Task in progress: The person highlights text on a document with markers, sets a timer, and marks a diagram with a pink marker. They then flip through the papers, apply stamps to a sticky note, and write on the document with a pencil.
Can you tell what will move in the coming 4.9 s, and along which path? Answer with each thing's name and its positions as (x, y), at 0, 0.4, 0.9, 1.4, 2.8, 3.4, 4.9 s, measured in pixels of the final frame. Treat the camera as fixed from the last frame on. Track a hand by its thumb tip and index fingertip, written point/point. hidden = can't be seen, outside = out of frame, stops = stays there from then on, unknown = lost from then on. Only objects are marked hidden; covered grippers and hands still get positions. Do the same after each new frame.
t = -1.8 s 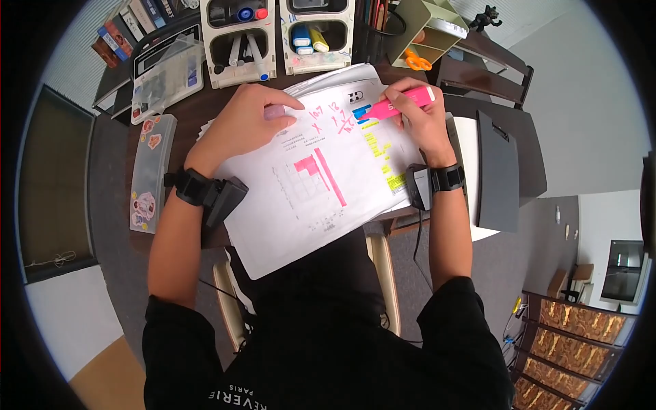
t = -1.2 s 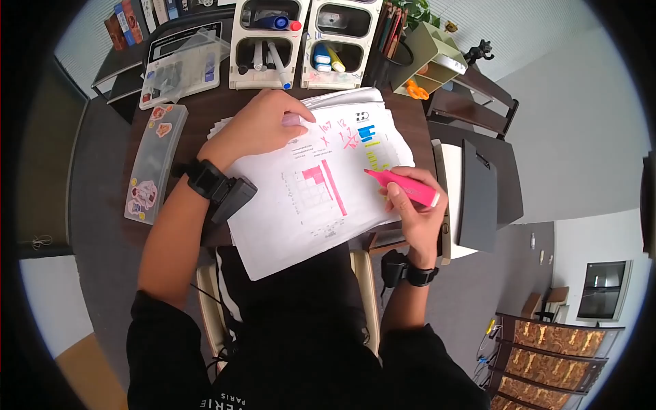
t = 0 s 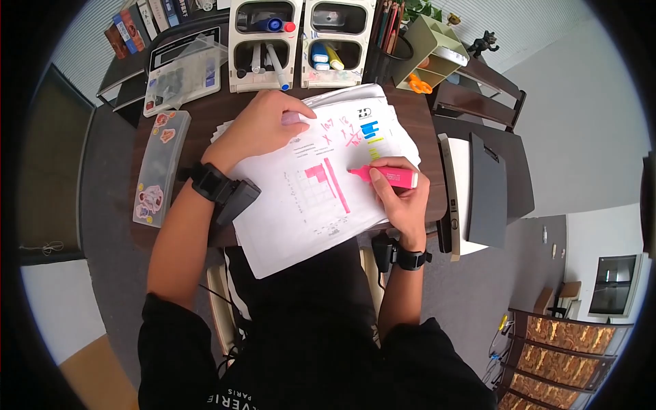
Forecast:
pink highlighter: (386, 175) (390, 177) (391, 176) (393, 172) stops
right hand: (372, 174)/(374, 167) (375, 174)/(375, 168) (376, 172)/(377, 169) (379, 167)/(381, 161) (391, 162)/(386, 158) (381, 167)/(383, 161) (381, 168)/(382, 161)

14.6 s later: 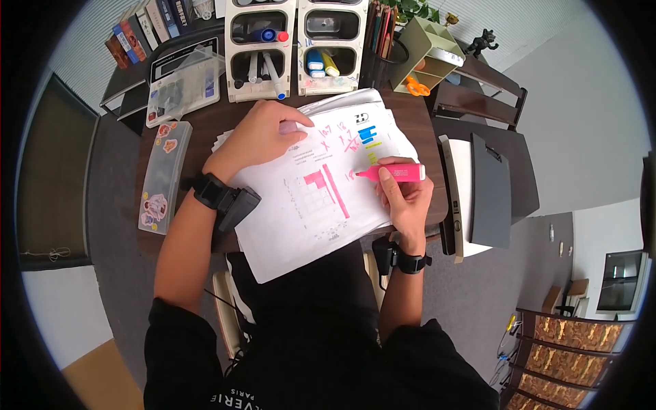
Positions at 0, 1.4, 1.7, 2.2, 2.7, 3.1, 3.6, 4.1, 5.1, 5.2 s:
pink highlighter: (394, 173) (381, 97) (378, 99) (378, 99) (381, 103) (381, 102) (384, 103) stops
translucent pink highlighter cap: (288, 127) (287, 129) (288, 130) (288, 128) (296, 124) (300, 110) (305, 114) (303, 112) (309, 119) (308, 119)
left hand: (302, 136)/(307, 125) (304, 139)/(310, 125) (305, 139)/(313, 125) (306, 137)/(316, 120) (312, 136)/(324, 107) (314, 121)/(320, 88) (317, 124)/(322, 99) (314, 119)/(321, 96) (316, 134)/(326, 112) (316, 135)/(325, 110)
right hand: (380, 171)/(380, 164) (373, 98)/(370, 103) (369, 104)/(368, 109) (370, 106)/(367, 108) (370, 110)/(369, 111) (373, 109)/(370, 113) (374, 111)/(371, 113) (376, 108)/(373, 114) (384, 109)/(378, 113) (381, 111)/(376, 115)

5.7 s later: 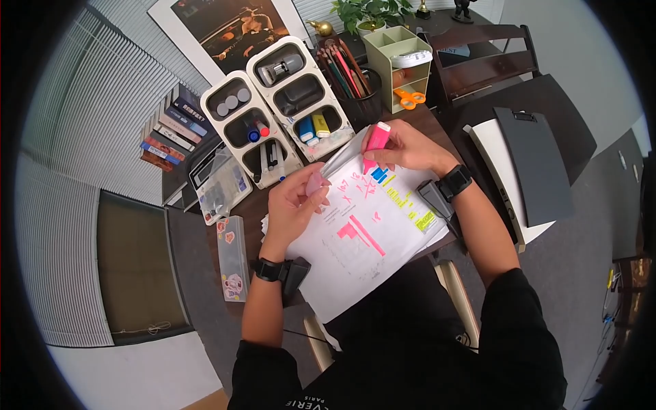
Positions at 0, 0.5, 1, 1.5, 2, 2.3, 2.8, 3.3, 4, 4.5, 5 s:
pink highlighter: (374, 147) (374, 146) (375, 147) (375, 146) (375, 147) (375, 147) (373, 149) (377, 165) (377, 161) (371, 156) (368, 157)
translucent pink highlighter cap: (314, 183) (316, 181) (314, 182) (317, 183) (322, 187) (323, 188) (328, 185) stops
left hand: (324, 192)/(321, 166) (323, 188)/(322, 171) (322, 188)/(322, 171) (325, 192)/(323, 174) (327, 194)/(326, 175) (328, 196)/(330, 176) (328, 196)/(325, 172) stops

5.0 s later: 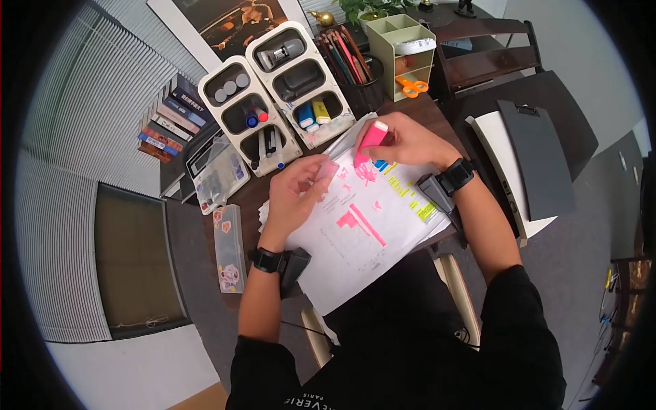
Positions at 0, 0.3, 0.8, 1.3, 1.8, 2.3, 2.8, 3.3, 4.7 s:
pink highlighter: (369, 143) (357, 154) (362, 153) (371, 124) (356, 150) (359, 148) (355, 150) (357, 146) (384, 113)
right hand: (367, 155)/(362, 150) (356, 171)/(349, 163) (360, 170)/(353, 164) (364, 131)/(360, 125) (357, 160)/(347, 151) (360, 150)/(363, 158) (355, 144)/(353, 150) (359, 143)/(352, 140) (385, 101)/(371, 107)

